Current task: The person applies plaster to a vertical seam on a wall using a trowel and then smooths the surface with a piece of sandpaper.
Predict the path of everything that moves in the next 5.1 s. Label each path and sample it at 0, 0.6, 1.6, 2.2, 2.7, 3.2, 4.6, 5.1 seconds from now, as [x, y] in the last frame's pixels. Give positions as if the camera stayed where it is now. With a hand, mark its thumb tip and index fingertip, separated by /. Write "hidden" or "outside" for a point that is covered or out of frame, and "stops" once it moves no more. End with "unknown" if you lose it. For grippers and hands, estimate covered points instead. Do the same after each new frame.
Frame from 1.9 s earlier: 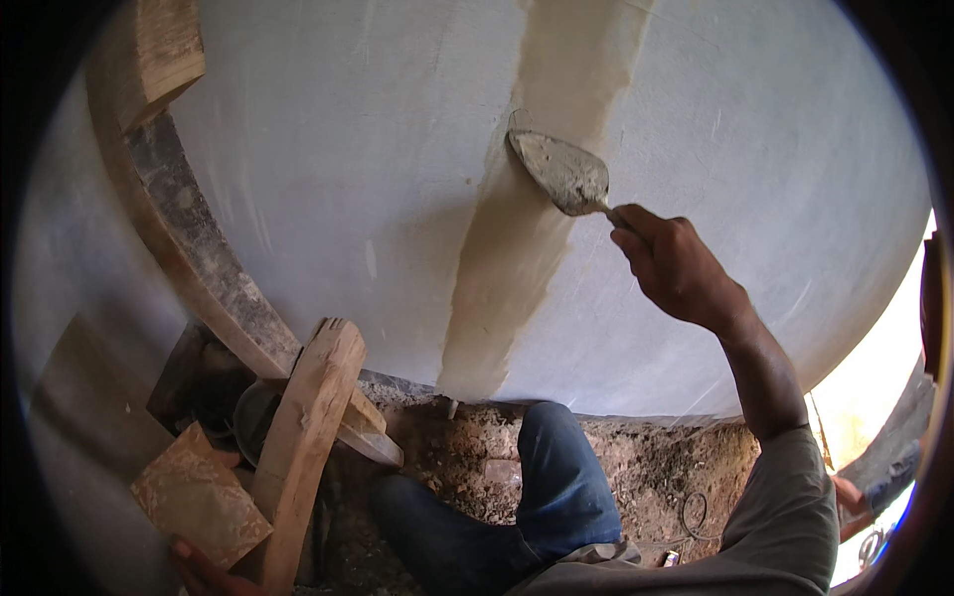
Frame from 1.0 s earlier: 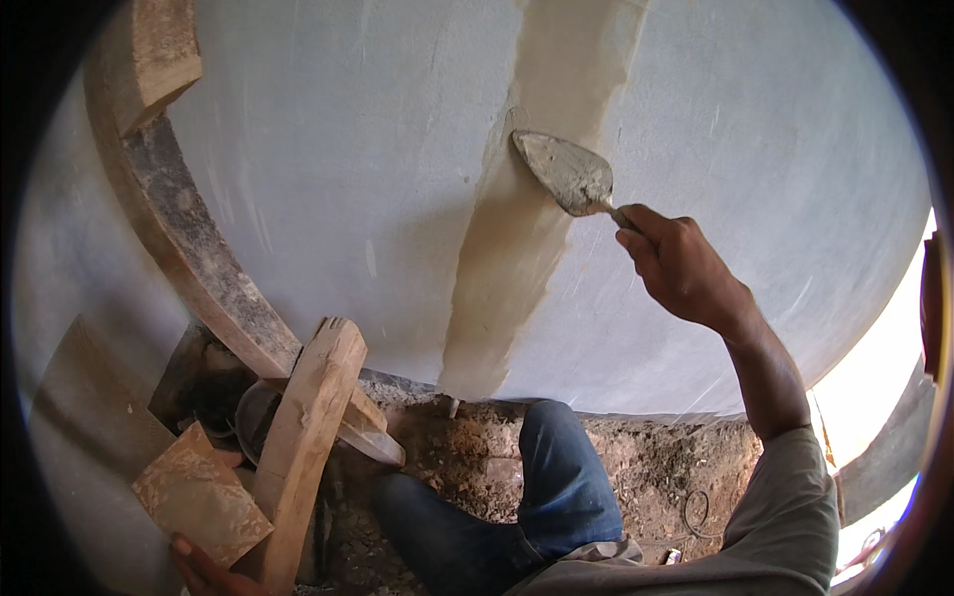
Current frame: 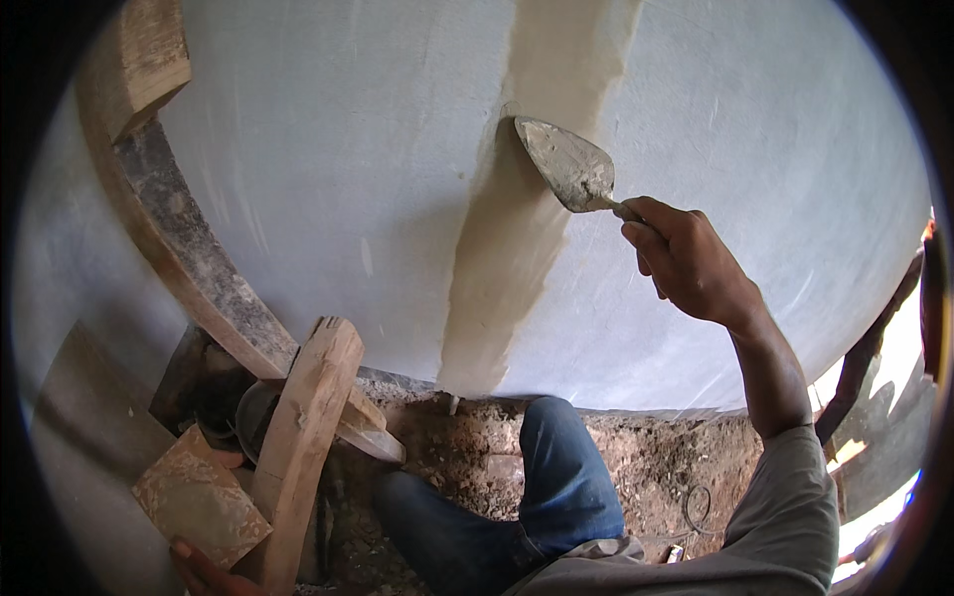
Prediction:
pointed steel trowel: [571, 167] [559, 188] [573, 405] [553, 404] [553, 402] [537, 404] outside outside
folded brown sandpaper: [201, 498] [202, 498] [533, 438] [523, 440] [523, 442] [514, 447] outside outside
left hand: [173, 538]/[185, 532] [174, 538]/[178, 534] [491, 234]/[485, 196] [488, 195]/[493, 121] [491, 190]/[477, 130] [429, 533]/[394, 534] outside unknown
right hand: [632, 225]/[630, 232] [622, 242]/[617, 252] [553, 447]/[562, 425] [542, 451]/[549, 425] [544, 450]/[551, 424] [535, 455]/[536, 428] outside outside

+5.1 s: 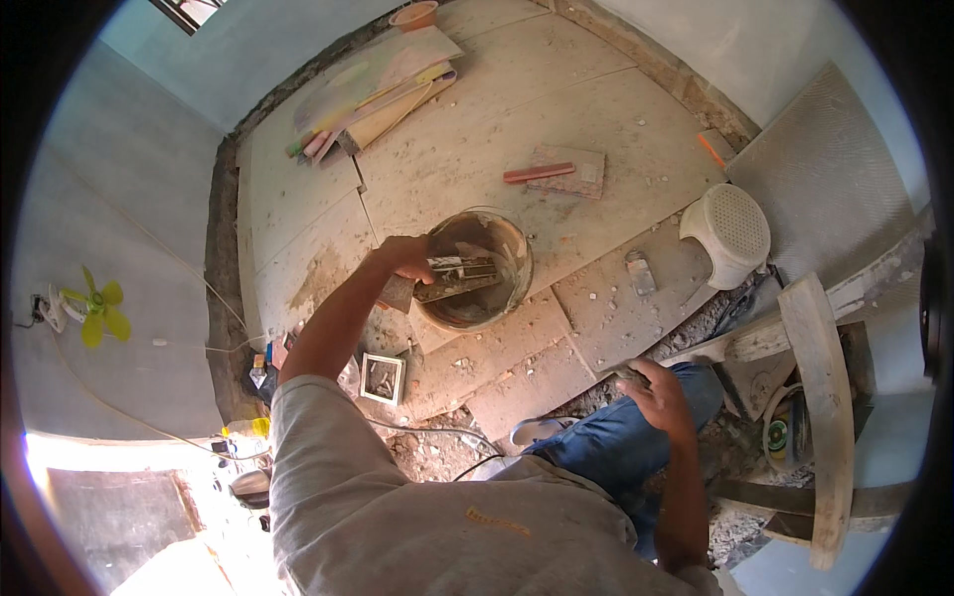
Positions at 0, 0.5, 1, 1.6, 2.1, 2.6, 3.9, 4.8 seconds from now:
pointed steel trowel: [619, 374] [511, 320] [510, 318] [516, 335] [509, 336] [571, 347] hidden hidden
folded brown sandpaper: [396, 291] [419, 281] [440, 272] [451, 269] [462, 252] [415, 247] [813, 454] [808, 457]
rectangular plastering float: [455, 277] [487, 271] [505, 269] [517, 268] [521, 262] [457, 244] hidden hidden
left hand: [424, 282]/[421, 236] [467, 264]/[460, 234] [490, 261]/[486, 233] [497, 259]/[494, 234] [503, 252]/[498, 232] [441, 246]/[435, 230] [864, 447]/[862, 433] [854, 459]/[853, 444]
right hand: [623, 382]/[629, 369] [552, 319]/[558, 312] [531, 301]/[535, 304] [559, 323]/[560, 318] [556, 343]/[553, 342] [601, 388]/[587, 385] unknown

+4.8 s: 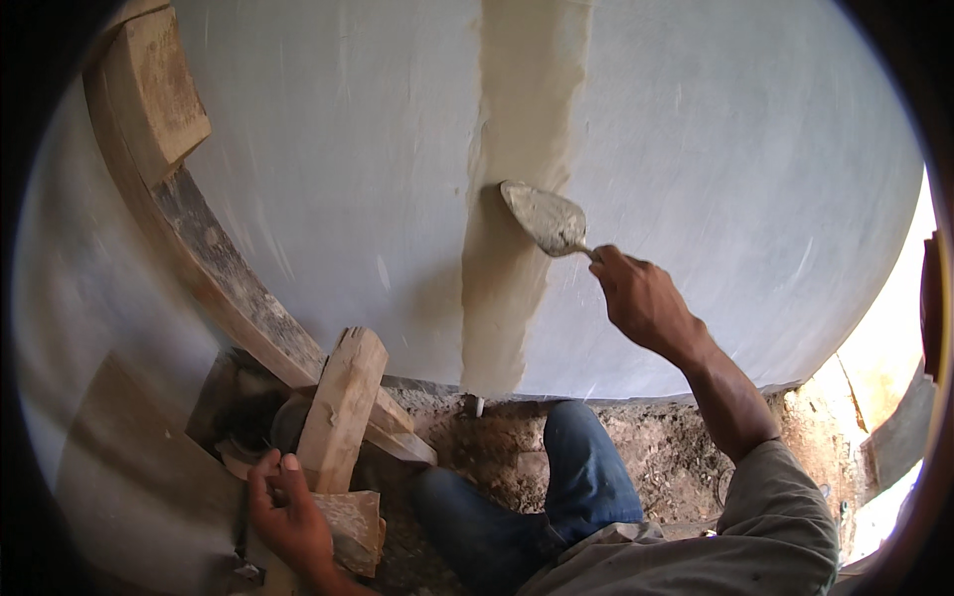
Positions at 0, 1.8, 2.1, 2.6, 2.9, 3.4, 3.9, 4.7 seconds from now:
pointed steel trowel: [547, 219] [529, 305] [526, 301] [523, 308] [528, 281] [527, 301] [524, 305] [537, 366]
right hand: [598, 270]/[605, 269] [575, 339]/[576, 330] [573, 334]/[576, 333] [563, 346]/[567, 343] [572, 321]/[575, 316] [571, 336]/[573, 327] [567, 342]/[572, 335] [569, 388]/[569, 376]

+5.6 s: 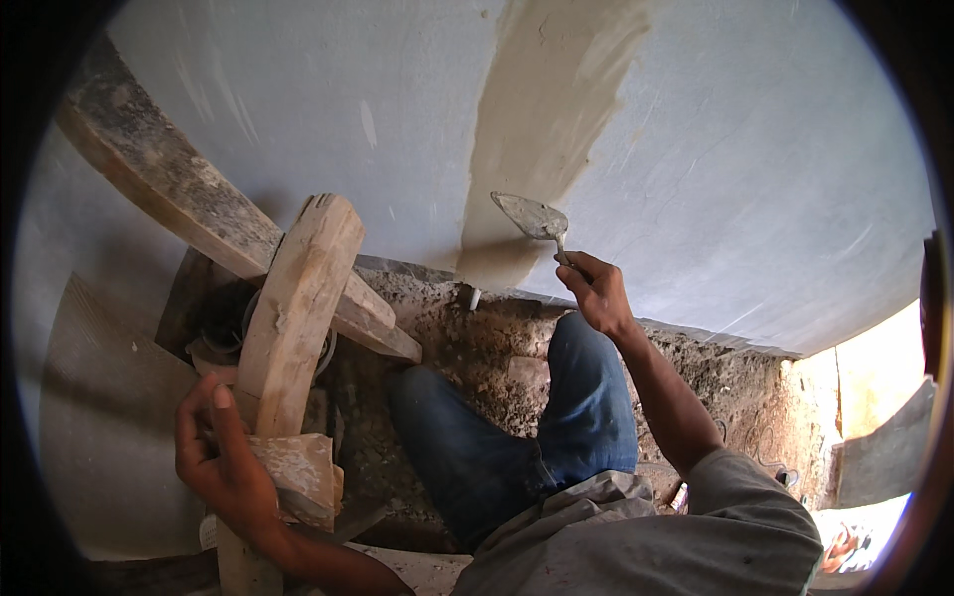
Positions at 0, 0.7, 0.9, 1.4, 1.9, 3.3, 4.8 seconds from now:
pointed steel trowel: [534, 218] [528, 221] [556, 209] [555, 226] [534, 215] [439, 456] outside
folded brown sandpaper: [295, 477] [296, 477] [295, 479] [294, 479] hidden [301, 466] outside
left hand: [214, 386]/[213, 377] [215, 387]/[213, 380] [215, 389]/[215, 384] [214, 390]/[212, 382] [220, 383]/[217, 379] [199, 361]/[216, 365] outside
right hand: [563, 271]/[563, 259] [556, 278]/[560, 263] [576, 270]/[577, 256] [581, 278]/[579, 266] [570, 268]/[571, 255] [495, 469]/[484, 462] outside

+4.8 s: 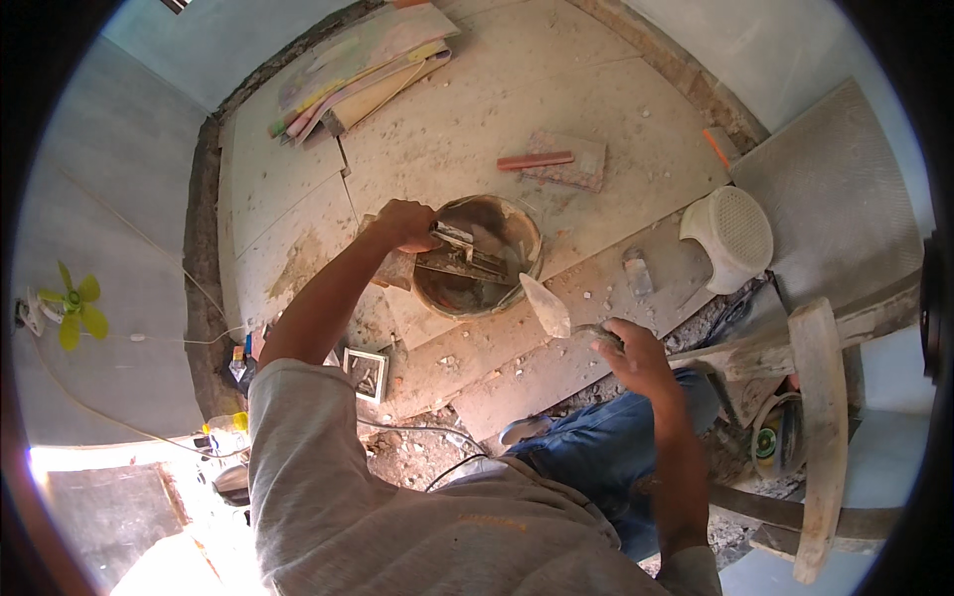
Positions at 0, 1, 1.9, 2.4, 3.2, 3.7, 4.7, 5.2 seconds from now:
pointed steel trowel: [549, 310] [480, 246] [465, 274] [452, 252] [576, 297] [692, 553] [662, 589] outside
folded brown sandpaper: [389, 264] [421, 224] [339, 321] [325, 342] hidden hidden [849, 422] [841, 397]
rectangular plastering float: [464, 255] [463, 204] [369, 247] [334, 263] [430, 294] hidden hidden hidden
left hand: [435, 249]/[430, 223] [446, 194]/[430, 184] [354, 252]/[342, 272] [323, 275]/[318, 295] [453, 285]/[418, 275] [727, 368]/[712, 338] [891, 415]/[876, 433] [892, 389]/[875, 414]
right hand: [597, 345]/[608, 332] [488, 287]/[493, 286] [471, 294]/[477, 294] [500, 273]/[496, 271] [609, 362]/[607, 335] [660, 571]/[670, 566] [636, 591]/[632, 589] outside

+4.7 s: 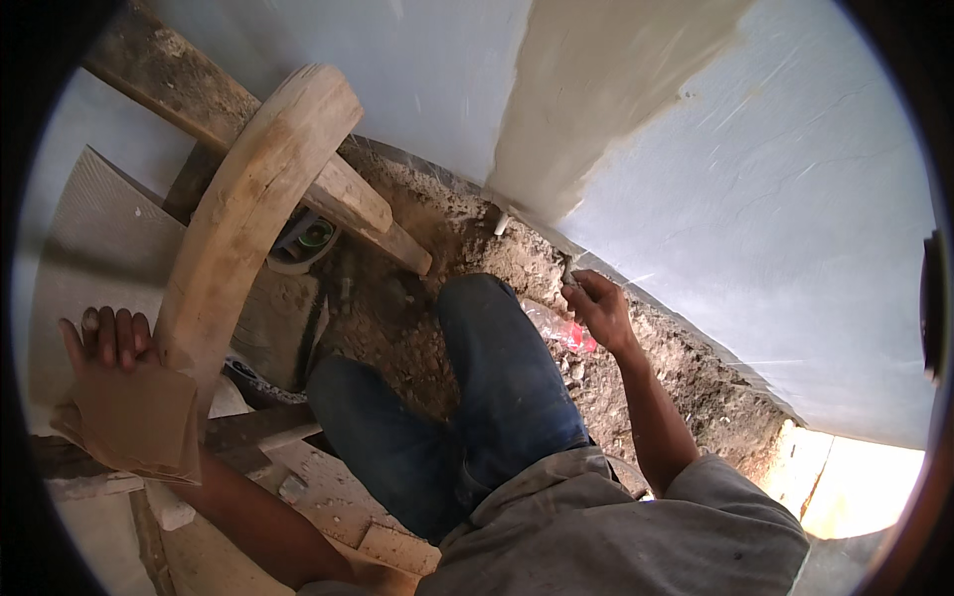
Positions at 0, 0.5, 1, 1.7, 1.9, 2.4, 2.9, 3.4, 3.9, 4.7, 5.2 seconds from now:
pointed steel trowel: [549, 238] [550, 208] [549, 234] [549, 198] [553, 193] [549, 224] [537, 231] [535, 229] [536, 219] [530, 223] [553, 197]
folded brown sandpaper: [134, 420] [144, 387] [151, 370] [154, 363] stops
left hand: [69, 343]/[94, 325] [76, 306]/[105, 297] [78, 300]/[109, 290] [72, 294]/[108, 292] stops
right hand: [567, 289]/[570, 280] [576, 258]/[571, 266] [573, 280]/[575, 285] [573, 251]/[573, 262] [578, 250]/[579, 259] [579, 277]/[589, 262] [552, 278]/[565, 265] [547, 271]/[561, 260] [565, 272]/[572, 272] [556, 271]/[563, 269] [582, 249]/[584, 254]

